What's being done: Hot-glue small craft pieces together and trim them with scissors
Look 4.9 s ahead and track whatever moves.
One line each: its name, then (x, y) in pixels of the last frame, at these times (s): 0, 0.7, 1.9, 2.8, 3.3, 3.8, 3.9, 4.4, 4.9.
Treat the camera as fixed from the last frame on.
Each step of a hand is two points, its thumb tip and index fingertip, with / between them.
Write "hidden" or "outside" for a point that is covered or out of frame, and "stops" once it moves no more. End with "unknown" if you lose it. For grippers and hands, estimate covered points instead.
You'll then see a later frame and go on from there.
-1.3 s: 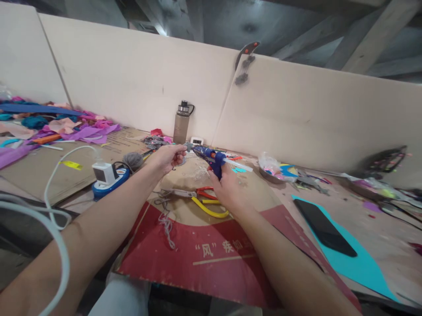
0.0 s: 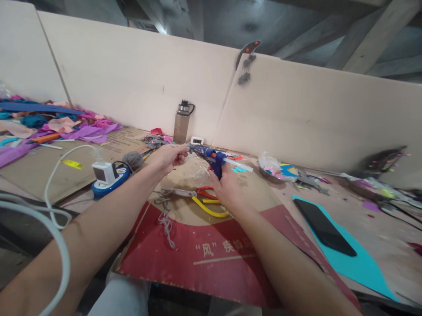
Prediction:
blue hot glue gun: (214, 157) (214, 157) (212, 157) (213, 158) (221, 153) (233, 174) stops
right hand: (212, 170)/(211, 161) (211, 170)/(211, 160) (211, 170)/(210, 162) (211, 170)/(211, 162) (216, 167)/(217, 159) (237, 174)/(244, 175) (239, 169)/(243, 170) (212, 168)/(212, 170) (213, 165)/(217, 165)

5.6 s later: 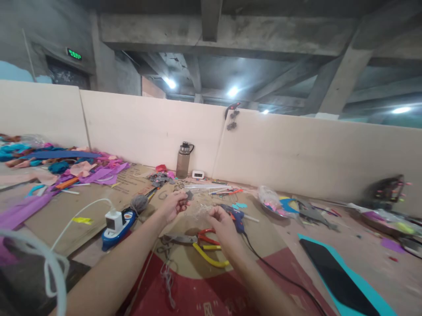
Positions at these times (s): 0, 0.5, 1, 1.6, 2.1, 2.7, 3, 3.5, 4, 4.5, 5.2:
scissors with yellow and red handles: (198, 241) (198, 241) (198, 241) (199, 243) (217, 208) (212, 209) (208, 211) (208, 212) (208, 212) (208, 212) (211, 209)
small gray yarn craft piece: (189, 195) (195, 199) (201, 201) (186, 188) (185, 188) (187, 192) (188, 193) stops
left hand: (189, 197)/(186, 196) (196, 198)/(193, 199) (201, 202)/(198, 204) (188, 190)/(185, 193) (187, 188)/(183, 191) (190, 192)/(185, 194) (192, 194)/(188, 196) (193, 194)/(192, 196) (195, 197)/(195, 198) (194, 196)/(194, 197) (192, 193)/(190, 196)
right hand: (208, 218)/(211, 216) (201, 204)/(200, 204) (204, 204)/(204, 208) (213, 254)/(203, 237) (216, 223)/(213, 200) (214, 218)/(210, 204) (214, 221)/(210, 208) (214, 220)/(210, 207) (213, 222)/(210, 207) (214, 220)/(211, 211) (215, 220)/(211, 206)

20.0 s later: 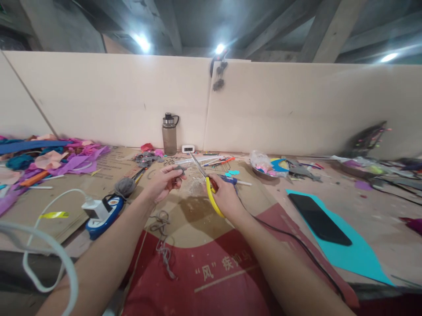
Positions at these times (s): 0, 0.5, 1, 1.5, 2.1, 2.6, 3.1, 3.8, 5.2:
scissors with yellow and red handles: (206, 176) (207, 177) (210, 175) (212, 174) (219, 175) (211, 178) (206, 193) (224, 196) (224, 196)
small gray yarn craft piece: (181, 170) (180, 170) (182, 171) (196, 184) (200, 183) (190, 174) (184, 168) (191, 179) (190, 177)
left hand: (183, 172)/(184, 171) (183, 172)/(185, 170) (186, 175)/(185, 174) (198, 189)/(194, 191) (200, 188)/(198, 191) (189, 175)/(185, 179) (184, 170)/(181, 172) (190, 181)/(187, 181) (190, 180)/(186, 181)
right hand: (208, 186)/(205, 179) (204, 185)/(202, 179) (203, 182)/(201, 176) (197, 185)/(203, 173) (203, 181)/(210, 174) (203, 182)/(205, 183) (213, 200)/(211, 193) (190, 182)/(192, 185) (193, 179)/(196, 181)

